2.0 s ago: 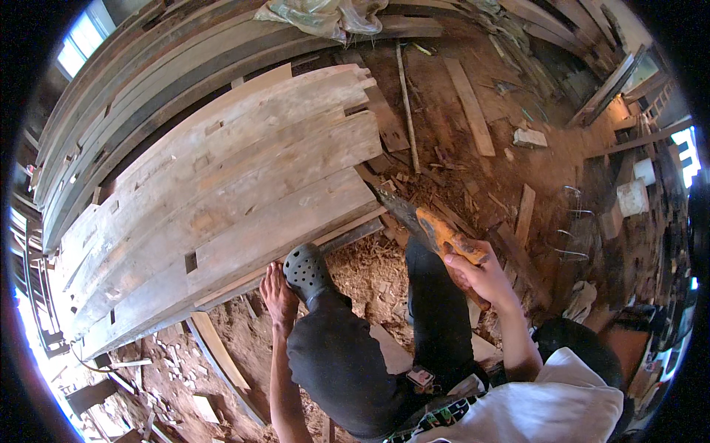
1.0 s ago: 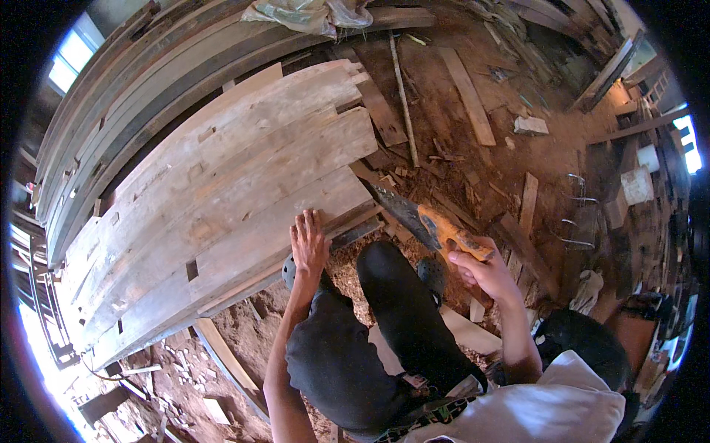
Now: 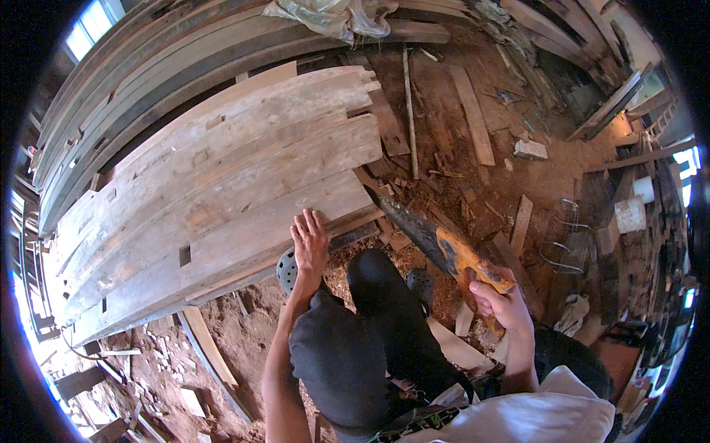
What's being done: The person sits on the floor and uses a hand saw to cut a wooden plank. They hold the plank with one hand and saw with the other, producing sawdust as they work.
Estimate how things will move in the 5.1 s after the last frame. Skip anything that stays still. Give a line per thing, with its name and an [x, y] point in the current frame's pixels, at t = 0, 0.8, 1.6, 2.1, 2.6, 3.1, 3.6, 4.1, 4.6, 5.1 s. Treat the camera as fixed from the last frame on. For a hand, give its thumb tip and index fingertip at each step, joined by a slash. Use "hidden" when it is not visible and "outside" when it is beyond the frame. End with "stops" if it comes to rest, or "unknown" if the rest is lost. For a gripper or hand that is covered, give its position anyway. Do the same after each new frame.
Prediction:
hand saw with orange handle: [446, 245] [443, 249] [444, 229] [431, 237] [433, 242] [435, 246] [442, 251] [432, 252] [427, 252] [426, 253]
right hand: [471, 283]/[475, 285] [471, 291]/[473, 290] [466, 266]/[471, 266] [454, 272]/[463, 272] [455, 282]/[466, 279] [454, 293]/[464, 283] [461, 305]/[468, 297] [453, 292]/[462, 293] [444, 297]/[456, 288] [438, 294]/[448, 282]

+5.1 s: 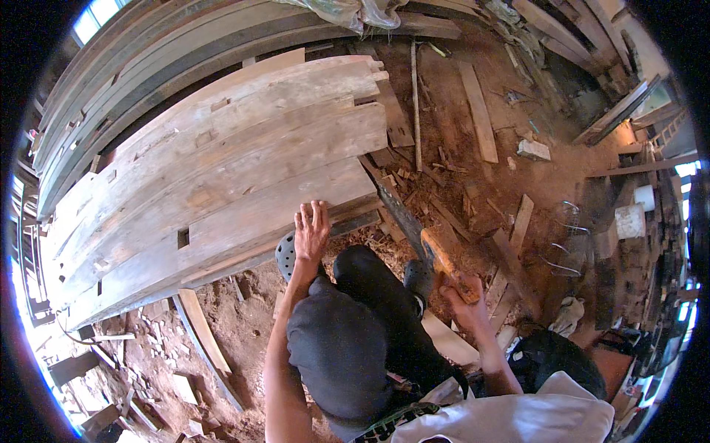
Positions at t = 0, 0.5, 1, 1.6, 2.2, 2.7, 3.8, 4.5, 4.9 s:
hand saw with orange handle: [428, 244] [422, 238] [423, 230] [422, 229] [416, 213] [432, 230] [424, 240] [423, 242] [428, 246]
right hand: [438, 285]/[449, 274] [427, 286]/[437, 278] [433, 273]/[444, 264] [431, 266]/[442, 260] [430, 251]/[436, 253] [444, 270]/[452, 268] [435, 285]/[442, 283] [435, 290]/[442, 286] [441, 297]/[449, 296]

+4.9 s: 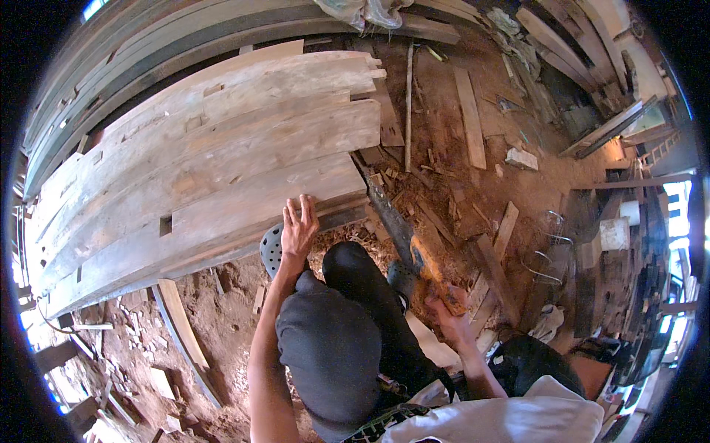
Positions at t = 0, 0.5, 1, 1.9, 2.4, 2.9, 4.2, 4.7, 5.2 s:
hand saw with orange handle: [416, 246] [426, 257] [420, 256] [413, 249] [400, 247] [399, 246] [404, 237] [416, 237] [422, 243]
left hand: [308, 219]/[308, 199] [308, 218]/[309, 199] [308, 220]/[310, 199] [308, 219]/[308, 199] [307, 219]/[308, 199] [286, 230]/[280, 230] [256, 280]/[249, 285] [232, 423]/[256, 375] [428, 361]/[396, 364]
right hand: [428, 298]/[436, 297] [442, 313]/[449, 313] [433, 313]/[441, 309] [423, 303]/[430, 295] [407, 304]/[411, 299] [404, 299]/[410, 297] [409, 283]/[416, 278] [422, 273]/[429, 278] [428, 276]/[433, 281]

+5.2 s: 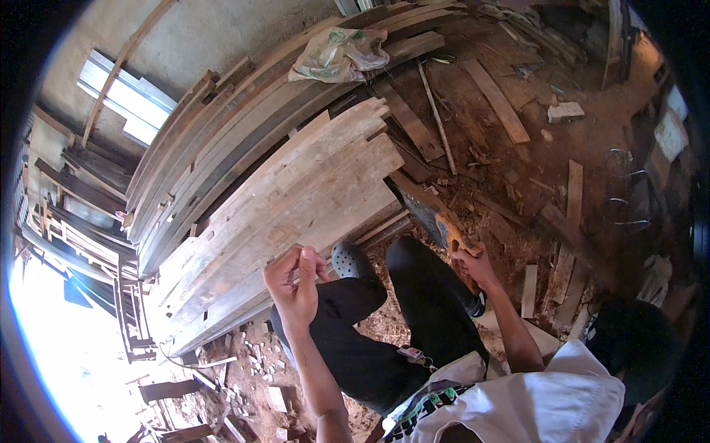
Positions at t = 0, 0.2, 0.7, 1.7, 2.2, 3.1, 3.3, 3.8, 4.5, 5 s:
hand saw with orange handle: [440, 225] [443, 225] [446, 224] [420, 221] [413, 214] [411, 209] [411, 210] [403, 199] [405, 197] [410, 213]
left hand: [304, 247]/[319, 266] [330, 274]/[337, 287] [326, 330]/[333, 319] [351, 175]/[363, 178] [363, 162]/[376, 165] [348, 163]/[365, 166] [342, 160]/[359, 162] [317, 157]/[333, 156] [312, 164]/[326, 162] [320, 157]/[333, 159]
right hand: [456, 251]/[463, 255] [456, 252]/[464, 257] [463, 250]/[472, 254] [434, 251]/[439, 253] [414, 226]/[422, 227] [414, 220]/[420, 225] [421, 223]/[428, 227] [412, 211]/[421, 217] [410, 206]/[416, 211] [418, 228]/[426, 233]

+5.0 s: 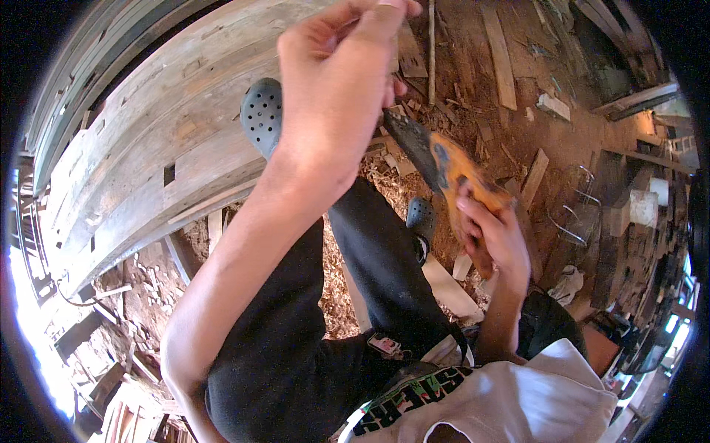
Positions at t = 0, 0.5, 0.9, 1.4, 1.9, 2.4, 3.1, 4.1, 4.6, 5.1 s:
hand saw with orange handle: [442, 162] [426, 146] [426, 135] [437, 154] [416, 142] [442, 170] [458, 189] [435, 162] [435, 160] [421, 156]
left hand: [385, 4]/[403, 23] outside/[394, 7] [364, 5]/[382, 19] [350, 25]/[366, 36] [366, 21]/[387, 32] [383, 14]/[398, 35] [369, 14]/[386, 46] [359, 15]/[380, 33] [321, 22]/[332, 27] [341, 151]/[335, 105]
right hand: [450, 192]/[456, 202] [438, 173]/[442, 178] [434, 165]/[439, 174] [438, 178]/[449, 194] [424, 174]/[432, 179] [452, 203]/[458, 207] [466, 230]/[470, 230] [444, 199]/[448, 203] [448, 191]/[451, 200] [422, 205]/[428, 207]

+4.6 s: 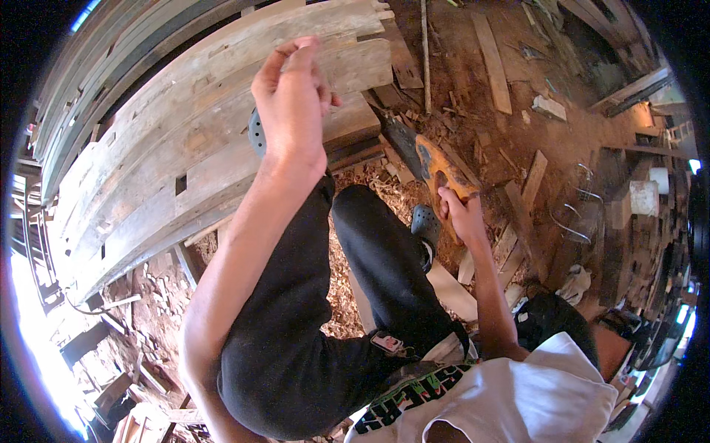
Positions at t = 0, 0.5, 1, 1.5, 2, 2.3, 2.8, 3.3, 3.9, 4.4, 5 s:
hand saw with orange handle: [428, 162] [415, 158] [417, 155] [450, 174] [417, 148] [417, 154] [413, 145] [413, 142] [432, 167] [448, 187] [443, 197]
left hand: [315, 42]/[326, 45] [343, 159]/[335, 116] [337, 160]/[336, 120] [340, 163]/[334, 122] [337, 161]/[331, 136] [336, 164]/[331, 135] [337, 162]/[333, 132] [335, 151]/[332, 135] stops
right hand: [442, 189]/[446, 198] [418, 203]/[424, 205] [429, 191]/[437, 197] [474, 211]/[480, 214] [427, 179]/[435, 181] [430, 186]/[437, 187] [427, 170]/[434, 174] [425, 163]/[429, 164] [441, 203]/[446, 209] [457, 238]/[462, 238] [455, 253]/[460, 250]

